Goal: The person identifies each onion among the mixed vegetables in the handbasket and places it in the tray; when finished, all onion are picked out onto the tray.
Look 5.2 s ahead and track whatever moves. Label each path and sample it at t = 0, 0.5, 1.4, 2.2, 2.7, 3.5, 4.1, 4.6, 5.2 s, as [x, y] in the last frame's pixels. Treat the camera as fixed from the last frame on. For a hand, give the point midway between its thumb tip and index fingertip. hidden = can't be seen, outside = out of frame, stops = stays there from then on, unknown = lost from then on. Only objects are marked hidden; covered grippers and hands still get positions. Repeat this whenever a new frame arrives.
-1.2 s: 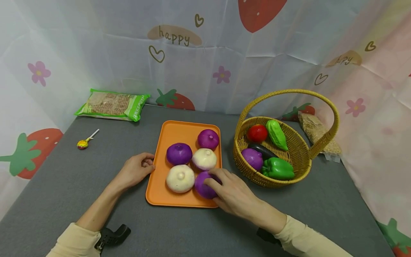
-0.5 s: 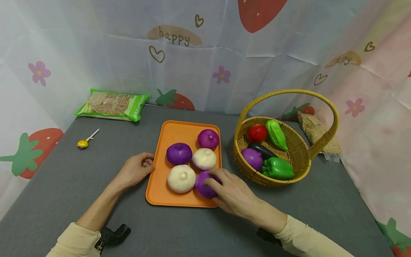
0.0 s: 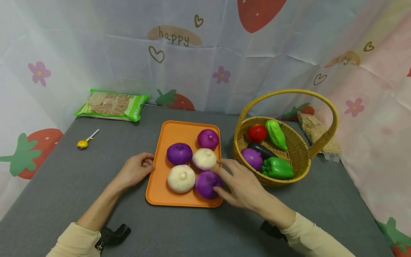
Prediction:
purple onion: [252, 159] [252, 159] [251, 156] [253, 151] [244, 153] [228, 196] [224, 198] [216, 191] [213, 187]
large purple onion: [208, 185] [208, 185] [208, 185] [208, 185] [208, 185] [208, 185] [204, 182] [193, 178] [189, 176]
large white onion: [181, 178] [181, 178] [181, 178] [181, 178] [181, 178] [181, 178] [175, 178] [164, 178] [160, 179]
right hand: [210, 176] [238, 152] [242, 152] [243, 147] [237, 152] [220, 194] [216, 195] [209, 189] [208, 186]

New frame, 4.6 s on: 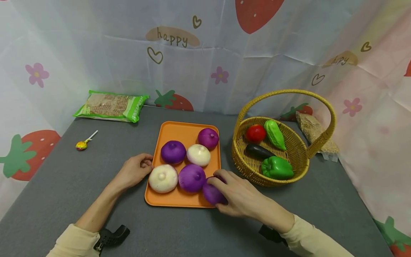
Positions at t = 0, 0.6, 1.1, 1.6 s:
purple onion: [215, 191] [212, 188] [208, 181] [208, 174]
large purple onion: [192, 178] [188, 177] [184, 174] [183, 171]
right hand: [208, 189] [207, 186] [205, 180] [207, 173]

